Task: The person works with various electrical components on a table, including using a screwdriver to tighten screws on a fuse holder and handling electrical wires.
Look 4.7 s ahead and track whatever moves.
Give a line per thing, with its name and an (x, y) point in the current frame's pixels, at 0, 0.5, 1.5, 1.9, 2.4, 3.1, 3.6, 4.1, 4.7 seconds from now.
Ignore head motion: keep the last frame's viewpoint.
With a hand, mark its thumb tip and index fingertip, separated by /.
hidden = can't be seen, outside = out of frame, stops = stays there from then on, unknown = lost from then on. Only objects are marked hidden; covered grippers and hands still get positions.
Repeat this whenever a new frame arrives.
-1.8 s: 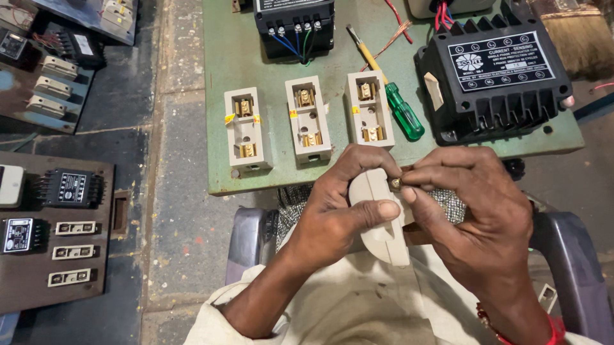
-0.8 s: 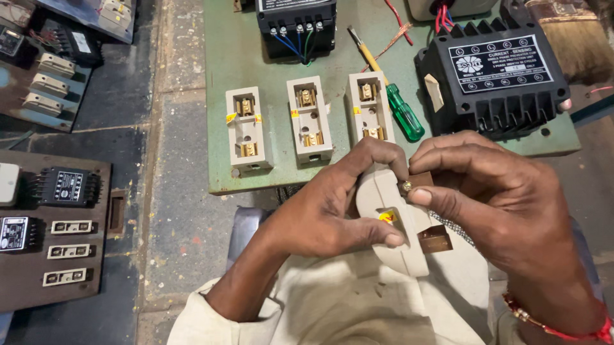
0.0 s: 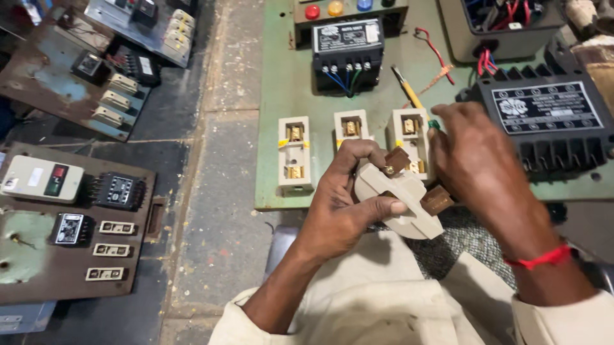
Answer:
white ceramic fuse carrier: (399, 199) (376, 174) (327, 144) (323, 143) (324, 144) (328, 145) stops
green-handled screwdriver with yellow shaft: (420, 107) (419, 97) (390, 197) (381, 202) (382, 205) (390, 209) (389, 208) (389, 211) (384, 213)
left hand: (401, 207)/(381, 163) (378, 181)/(350, 146) (331, 146)/(300, 130) (329, 144)/(297, 130) (322, 149)/(298, 131) (329, 153)/(305, 136) stops
right hand: (437, 131)/(438, 109) (450, 141)/(447, 129) (412, 238)/(407, 189) (402, 239)/(395, 196) (402, 240)/(396, 199) (400, 239)/(428, 208) (406, 233)/(420, 218) (406, 233)/(418, 216) (402, 243)/(408, 215)

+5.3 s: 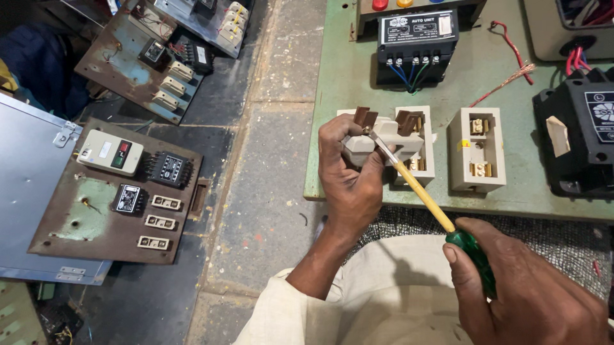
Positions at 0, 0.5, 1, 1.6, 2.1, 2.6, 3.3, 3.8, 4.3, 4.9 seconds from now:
white ceramic fuse carrier: (383, 142) (384, 142) (384, 143) (383, 142) (405, 152) (434, 174) (421, 171) (421, 171) (415, 169) (417, 165)
green-handled screwdriver with yellow shaft: (437, 213) (436, 214) (444, 220) (459, 218) (491, 225) (525, 234) (513, 236) (509, 238) (526, 234) (507, 246)
left hand: (382, 149)/(362, 129) (388, 150)/(362, 130) (382, 153)/(363, 131) (382, 152)/(365, 132) (401, 161)/(385, 138) (442, 176)/(410, 144) (431, 175)/(411, 142) (428, 173)/(413, 142) (417, 175)/(409, 148) (415, 176)/(410, 143)
right hand: (457, 252)/(469, 223) (456, 252)/(468, 226) (459, 255)/(481, 231) (475, 243)/(487, 218) (507, 265)/(526, 230) (549, 280)/(563, 251) (537, 278)/(557, 250) (533, 276)/(550, 252) (558, 272)/(572, 244) (523, 269)/(534, 246)

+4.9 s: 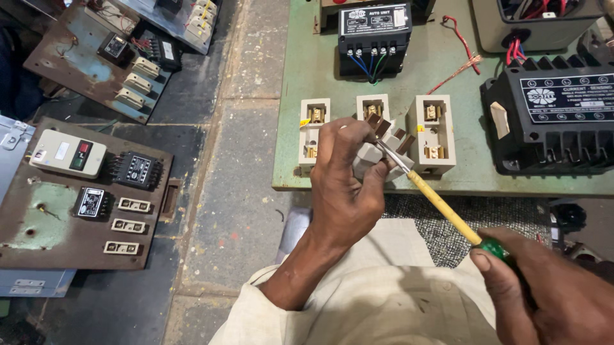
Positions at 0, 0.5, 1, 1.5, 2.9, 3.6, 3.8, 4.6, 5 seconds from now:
green-handled screwdriver with yellow shaft: (462, 227) (462, 224) (459, 216) (459, 213) (469, 208) (477, 207) stops
left hand: (379, 164)/(371, 131) (374, 160)/(370, 123) (379, 159)/(367, 133) (383, 156)/(362, 125) (388, 153)/(375, 113) (388, 154)/(379, 122) (377, 158)/(381, 116) (379, 159)/(380, 121) (381, 162)/(386, 116)
right hand: (476, 247)/(486, 226) (481, 254)/(492, 235) (479, 263)/(473, 216) (475, 246)/(475, 206) (489, 250)/(487, 208) (490, 246)/(492, 209) (499, 247)/(498, 207) (494, 225)/(491, 207) (498, 230)/(487, 215)

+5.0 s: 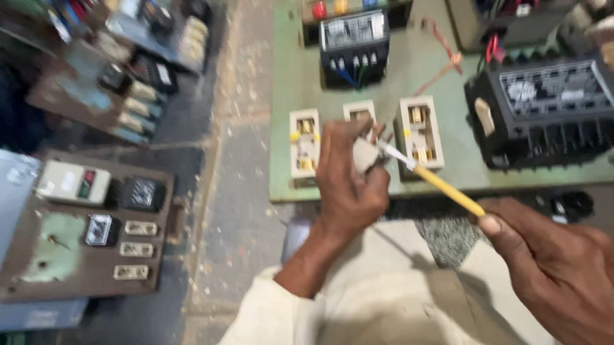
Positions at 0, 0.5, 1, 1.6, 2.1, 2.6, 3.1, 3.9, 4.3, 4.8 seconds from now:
white ceramic fuse carrier: (367, 152) (390, 169) (410, 157) (373, 149) (350, 144) (353, 147) (356, 149) (357, 150) (360, 150) (364, 150)
green-handled screwdriver with yellow shaft: (470, 205) (487, 151) (455, 148) (429, 200) (438, 221) (444, 219) (449, 221) (453, 227) (455, 225) (461, 223)
left hand: (369, 164)/(368, 120) (366, 172)/(375, 110) (390, 150)/(388, 114) (350, 152)/(374, 109) (325, 140)/(357, 108) (328, 141)/(366, 116) (332, 142)/(367, 116) (329, 145)/(372, 123) (328, 141)/(379, 129) (335, 143)/(380, 129)
right hand: (490, 222)/(479, 208) (451, 204)/(463, 174) (413, 198)/(433, 179) (444, 233)/(441, 196) (451, 246)/(453, 219) (462, 251)/(461, 218) (469, 254)/(464, 219) (461, 249)/(474, 236) (469, 253)/(477, 243) (479, 250)/(492, 227)

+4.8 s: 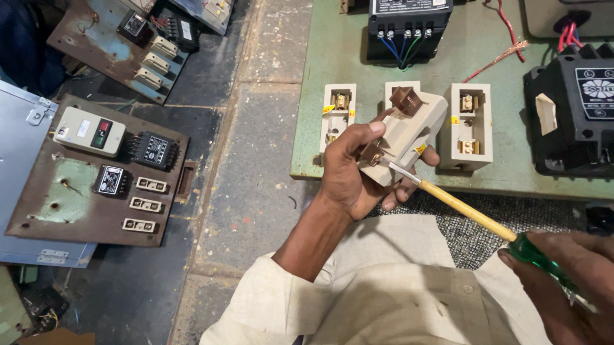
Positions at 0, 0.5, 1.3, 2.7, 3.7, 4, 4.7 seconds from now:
green-handled screwdriver with yellow shaft: (495, 227) (505, 231) (512, 233) (497, 235) (504, 232) (506, 230) (502, 226)
left hand: (374, 124)/(423, 114) (385, 126)/(427, 111) (398, 133)/(419, 95) (377, 121)/(431, 129) (382, 127)/(420, 96) (386, 130)/(415, 94) (392, 132)/(414, 92)
right hand: (512, 259)/(532, 236) (519, 266)/(524, 235) (516, 260)/(523, 238) (508, 272)/(518, 239) (518, 269)/(528, 227) (520, 265)/(530, 224) (507, 259)/(502, 220)

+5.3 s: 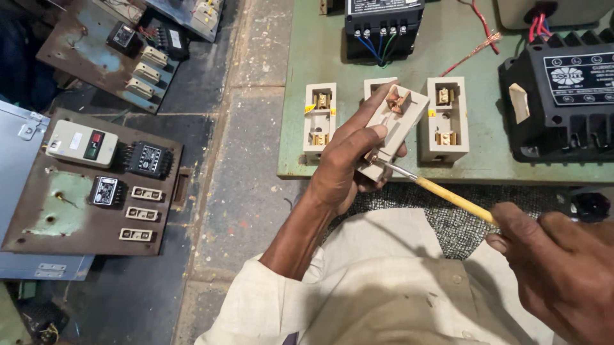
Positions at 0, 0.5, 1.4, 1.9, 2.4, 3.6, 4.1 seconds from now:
white ceramic fuse carrier: (392, 130) (387, 131) (411, 134) (418, 141) (426, 145) (426, 91) (459, 85)
green-handled screwdriver with yellow shaft: (484, 215) (477, 207) (462, 63) stops
left hand: (380, 130)/(391, 83) (373, 125)/(385, 75) (415, 172)/(405, 80) (420, 177)/(414, 85) (434, 181)/(428, 89) (427, 98)/(417, 51) (474, 108)/(445, 58)
right hand: (499, 243)/(499, 207) (488, 232)/(497, 206) (469, 130)/(469, 102) (452, 158)/(454, 117) (462, 162)/(464, 128) (575, 118)/(561, 93) (517, 130)/(509, 103)

